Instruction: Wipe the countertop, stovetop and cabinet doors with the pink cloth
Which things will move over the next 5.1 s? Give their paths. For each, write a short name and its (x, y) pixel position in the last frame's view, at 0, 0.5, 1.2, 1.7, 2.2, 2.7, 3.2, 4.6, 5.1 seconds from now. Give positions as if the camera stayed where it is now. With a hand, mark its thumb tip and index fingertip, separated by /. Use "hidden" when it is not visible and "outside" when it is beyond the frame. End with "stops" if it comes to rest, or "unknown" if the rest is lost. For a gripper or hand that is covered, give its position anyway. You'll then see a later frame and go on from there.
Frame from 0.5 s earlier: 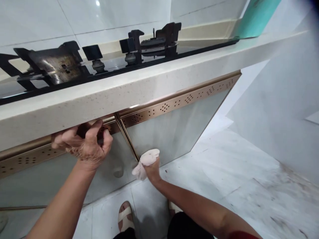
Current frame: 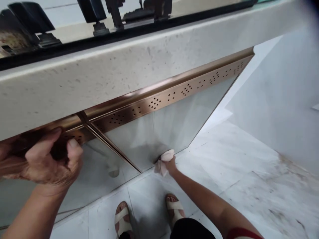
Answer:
pink cloth: (164, 161) (154, 160) (132, 157) (131, 129) (18, 185) (181, 101) (90, 149) (188, 98) (188, 114)

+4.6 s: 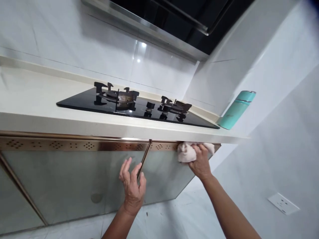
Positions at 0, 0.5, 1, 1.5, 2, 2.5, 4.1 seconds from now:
pink cloth: (192, 151) (190, 160) (148, 166) (104, 157) (147, 156) (93, 157) hidden
left hand: (140, 173)/(141, 165) (147, 174)/(150, 168) (149, 182)/(151, 169) (105, 160)/(101, 157) (158, 165)/(165, 159) (101, 157)/(102, 148) unknown
right hand: (190, 158)/(191, 145) (189, 159)/(190, 152) (150, 174)/(152, 175) (163, 119)/(163, 126) (164, 121)/(163, 126) (164, 122)/(163, 126) (166, 124)/(162, 126)

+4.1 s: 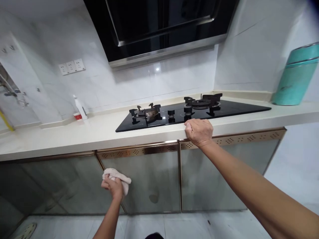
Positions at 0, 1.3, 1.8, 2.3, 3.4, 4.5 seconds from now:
pink cloth: hidden (144, 177) (158, 179) (114, 177) (163, 132) (130, 135)

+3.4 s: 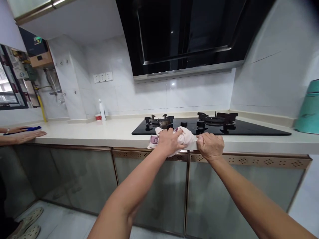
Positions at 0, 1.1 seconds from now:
pink cloth: (174, 139) (145, 138)
left hand: (185, 147)/(179, 132) (151, 139)/(145, 130)

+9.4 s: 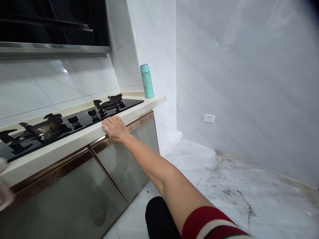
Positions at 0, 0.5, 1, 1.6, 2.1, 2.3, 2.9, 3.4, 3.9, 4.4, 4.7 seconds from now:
pink cloth: hidden hidden (34, 164) (48, 163) outside outside (86, 144) (73, 151) outside outside (41, 166)
right hand: (102, 125)/(102, 124) (101, 125)/(103, 125) (101, 124)/(104, 126) (106, 131)/(106, 127) (105, 132)/(105, 128) (103, 131)/(105, 130) (105, 131)/(107, 131) (106, 132)/(105, 129) (104, 132)/(103, 129) (102, 131)/(103, 130) (102, 131)/(103, 129)

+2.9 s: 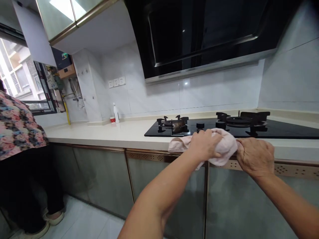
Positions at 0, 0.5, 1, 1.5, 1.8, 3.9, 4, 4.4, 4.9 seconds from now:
pink cloth: (209, 146) (197, 146) (135, 142) (138, 143) (177, 143) outside (282, 147) (180, 142) (200, 142)
left hand: (221, 155)/(217, 138) (208, 154)/(204, 136) (140, 146)/(138, 133) (145, 148)/(143, 134) (187, 153)/(186, 135) (165, 134)/(162, 132) (166, 134)/(162, 132) (163, 135)/(161, 132) (162, 136)/(164, 133)
right hand: (236, 145)/(236, 145) (238, 147)/(234, 142) (238, 145)/(234, 141) (234, 142)/(233, 142) (235, 142)/(234, 141) outside unknown

